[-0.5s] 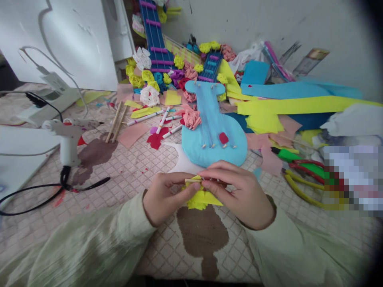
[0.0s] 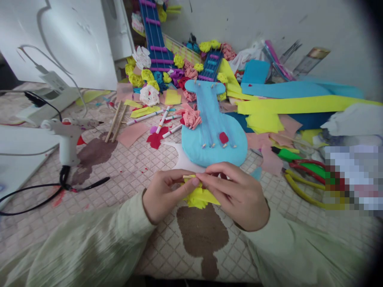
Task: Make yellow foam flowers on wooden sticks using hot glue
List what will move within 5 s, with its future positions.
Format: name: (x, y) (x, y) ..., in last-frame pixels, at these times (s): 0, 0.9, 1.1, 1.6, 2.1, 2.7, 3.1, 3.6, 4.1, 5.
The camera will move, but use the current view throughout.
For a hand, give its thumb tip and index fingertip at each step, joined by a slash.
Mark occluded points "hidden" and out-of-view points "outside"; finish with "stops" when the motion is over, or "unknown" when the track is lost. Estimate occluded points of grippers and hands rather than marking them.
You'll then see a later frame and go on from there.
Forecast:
yellow foam flower: (200, 195) (201, 195) (201, 195) (204, 199) (202, 199) (199, 193) (199, 188) (195, 190) (193, 190) (191, 180)
wooden stick: (200, 178) (206, 181) (206, 180) (205, 187) (205, 184) (211, 180) (210, 177) (203, 177) (199, 176) (195, 167)
left hand: (199, 183)/(206, 178) (199, 187)/(206, 184) (198, 184)/(205, 184) (199, 192)/(206, 194) (198, 189)/(202, 191) (200, 195)/(204, 188) (199, 192)/(201, 191) (198, 181)/(195, 192) (194, 178)/(191, 190) (189, 171)/(192, 178)
right hand: (211, 181)/(196, 179) (207, 182)/(200, 179) (206, 181)/(198, 178) (203, 186)/(197, 186) (202, 185)/(198, 183) (206, 182)/(200, 181) (208, 177)/(203, 177) (201, 180)/(202, 180) (198, 177)/(192, 177) (197, 172)/(191, 171)

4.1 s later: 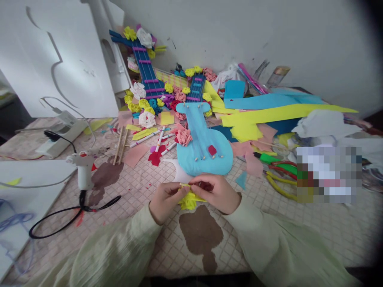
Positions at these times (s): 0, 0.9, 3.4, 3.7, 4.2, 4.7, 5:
yellow foam flower: (190, 199) (187, 190) (189, 189) (190, 188) stops
wooden stick: (193, 187) (189, 180) (199, 181) stops
white hot glue gun: (84, 167) (84, 167) (139, 248) (169, 232) (170, 226) stops
left hand: (189, 188)/(188, 199) (184, 183)/(188, 188) (143, 240)/(147, 225) (151, 229)/(158, 220) (155, 226)/(161, 219) (156, 230)/(160, 223) (157, 228)/(161, 223)
right hand: (192, 187)/(188, 188) (190, 184)/(186, 183) (197, 181)/(195, 187) stops

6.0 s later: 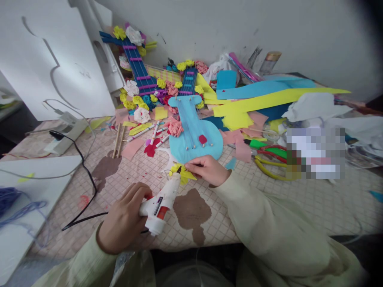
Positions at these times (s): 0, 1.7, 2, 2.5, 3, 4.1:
white hot glue gun: (159, 205) (87, 157) stops
left hand: (151, 206)/(151, 203) (82, 166)/(80, 168) (158, 185)/(160, 170) (184, 172)/(182, 170) (179, 174)/(180, 172) (177, 177)/(181, 172)

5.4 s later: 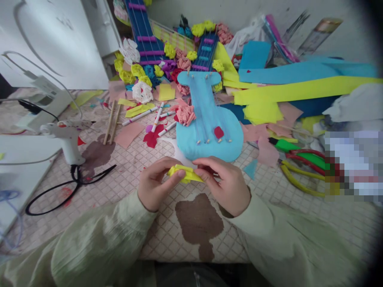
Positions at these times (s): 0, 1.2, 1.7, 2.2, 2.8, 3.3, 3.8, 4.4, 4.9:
yellow foam flower: (184, 174) (175, 162) (177, 165) (179, 167) (188, 176) (193, 180) (190, 181) (193, 183) (191, 178)
wooden stick: (197, 170) (198, 158) (201, 162) (205, 161) (208, 172) (207, 170) (202, 172) (206, 168) (209, 167)
left hand: (183, 172)/(185, 171) (176, 165)/(174, 160) (179, 167)/(178, 162) (179, 166)/(180, 166) (183, 179)/(186, 171) (184, 176)/(187, 171) (185, 179)/(191, 172) (191, 187)/(193, 172) (189, 187)/(188, 174)
right hand: (200, 169)/(194, 167) (212, 160)/(208, 162) (211, 163)/(205, 165) (211, 163)/(207, 162) (198, 175)/(196, 170) (194, 181)/(195, 171) (195, 180)/(192, 172) (196, 181)/(195, 165) (196, 186)/(196, 163)

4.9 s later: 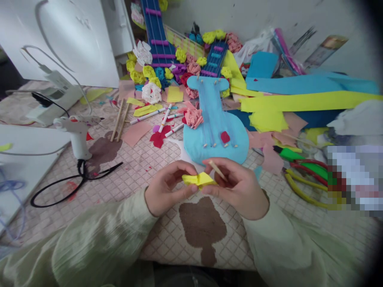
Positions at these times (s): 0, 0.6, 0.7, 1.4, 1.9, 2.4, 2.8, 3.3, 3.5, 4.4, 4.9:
yellow foam flower: (199, 180) (203, 188) (202, 186) (203, 202) (201, 203) (200, 193) (201, 189) (200, 189) (200, 185) (197, 184) (195, 182)
wooden stick: (218, 171) (231, 189) (232, 187) (223, 183) (209, 177) (212, 173) (212, 170) (211, 170) (212, 168) (212, 170) (211, 171)
left hand: (197, 189)/(197, 176) (195, 192)/(205, 181) (194, 193)/(204, 180) (198, 207)/(199, 196) (201, 199)/(196, 192) (202, 196)/(193, 188) (199, 191)/(195, 183) (201, 190)/(199, 184) (200, 185)/(199, 184) (197, 182)/(196, 184) (199, 186)/(198, 183)
right hand: (204, 188)/(204, 165) (209, 195)/(204, 184) (208, 194)/(206, 184) (205, 195)/(208, 193) (200, 192)/(203, 186) (202, 192)/(197, 178) (202, 188)/(198, 176) (201, 187)/(197, 174) (202, 184)/(199, 171) (201, 185)/(198, 172) (199, 185)/(197, 172)

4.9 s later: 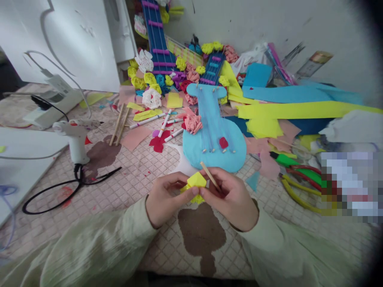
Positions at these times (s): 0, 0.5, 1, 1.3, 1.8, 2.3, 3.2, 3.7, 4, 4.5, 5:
yellow foam flower: (195, 187) (195, 186) (194, 185) (192, 184) (192, 191) (191, 192) (192, 196) (195, 193) (194, 190) (195, 188) (194, 187)
wooden stick: (211, 177) (210, 177) (210, 174) (209, 172) (203, 182) (202, 180) (206, 185) stops
left hand: (199, 192)/(197, 188) (199, 190)/(195, 188) (197, 188)/(198, 187) (193, 184)/(194, 184) (194, 189)/(197, 182) (194, 186)/(196, 183) (196, 193)/(199, 191) (197, 192)/(201, 183) (194, 188)/(200, 182) (198, 191)/(200, 189) (196, 188)/(198, 185)
right hand: (199, 191)/(197, 177) (199, 192)/(196, 177) (200, 191)/(197, 175) (212, 181)/(200, 171) (208, 183)/(200, 174) (211, 183)/(196, 182) (202, 186)/(201, 181) (203, 188)/(203, 183) (205, 187)/(202, 181) stops

